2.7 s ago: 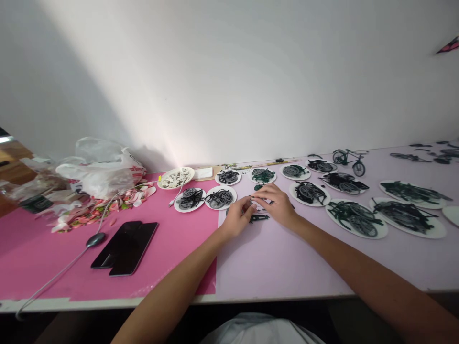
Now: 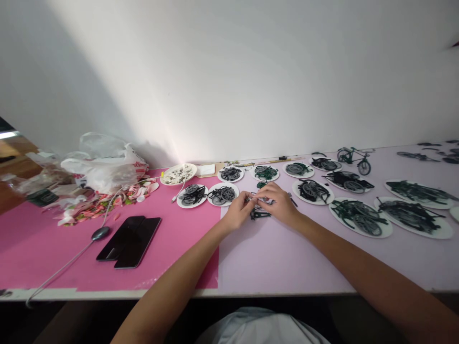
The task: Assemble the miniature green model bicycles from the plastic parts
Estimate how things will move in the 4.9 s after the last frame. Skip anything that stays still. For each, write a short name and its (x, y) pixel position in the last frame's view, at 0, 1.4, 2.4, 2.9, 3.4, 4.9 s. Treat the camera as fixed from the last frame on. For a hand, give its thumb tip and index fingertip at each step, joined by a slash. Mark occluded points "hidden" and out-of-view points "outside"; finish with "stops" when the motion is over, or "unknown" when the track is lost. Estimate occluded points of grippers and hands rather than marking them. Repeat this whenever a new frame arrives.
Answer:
small thin dark bicycle part: (252, 197) (254, 196) (248, 191) stops
left hand: (257, 198)/(254, 201) (258, 196)/(257, 201) (250, 190)/(246, 190) stops
right hand: (256, 199)/(253, 200) (258, 196)/(255, 197) (260, 203)/(252, 197) (258, 206)/(252, 207) (257, 206)/(249, 206) (254, 207)/(245, 209)

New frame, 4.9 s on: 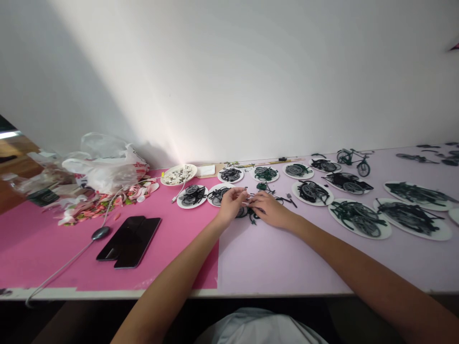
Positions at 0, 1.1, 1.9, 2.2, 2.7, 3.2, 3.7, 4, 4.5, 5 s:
right hand: (254, 208)/(245, 209) (254, 208)/(247, 211) (255, 207)/(248, 210) (256, 205)/(249, 205) (258, 207)/(250, 210) (259, 207)/(250, 211) (256, 205)/(249, 206) (260, 205)/(250, 208) (254, 206)/(251, 209) (254, 203)/(252, 205)

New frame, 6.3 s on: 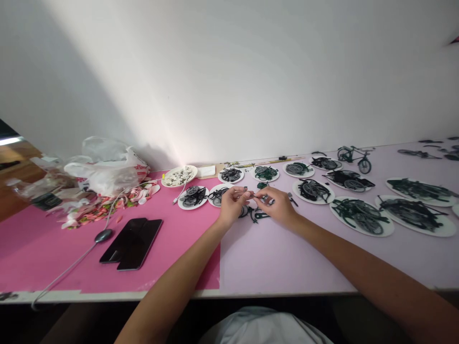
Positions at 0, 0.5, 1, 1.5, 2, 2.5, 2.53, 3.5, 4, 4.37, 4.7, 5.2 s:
left hand: (252, 192)/(245, 192) (252, 193)/(247, 193) (252, 193)/(247, 192) (251, 192)/(246, 191) (252, 192)/(245, 191) (252, 192)/(248, 192) (253, 192)/(249, 192) (260, 198)/(259, 200) (259, 198)/(258, 195) (255, 196)/(253, 199) stops

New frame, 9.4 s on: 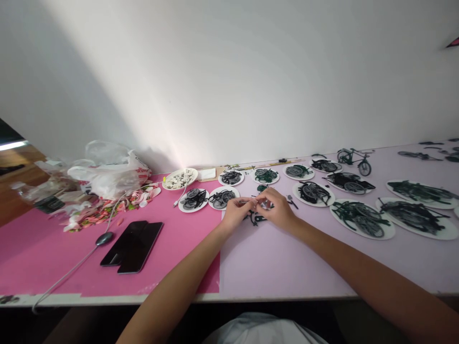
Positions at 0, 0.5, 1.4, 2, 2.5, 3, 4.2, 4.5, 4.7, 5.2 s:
left hand: (257, 201)/(258, 204) (262, 206)/(260, 209) (257, 198)/(257, 205) (254, 196)/(253, 204) (252, 193)/(246, 209) (253, 195)/(246, 209) (253, 196)/(254, 197) (251, 193)/(251, 197) (248, 191)/(247, 199) (250, 192)/(246, 202)
right hand: (256, 203)/(256, 204) (256, 205)/(251, 205) (256, 201)/(252, 198) (254, 202)/(250, 196) (253, 203)/(249, 197) (253, 203)/(250, 200) (256, 197)/(255, 201) (258, 195)/(255, 196) (261, 195)/(257, 196) (268, 204)/(254, 204)

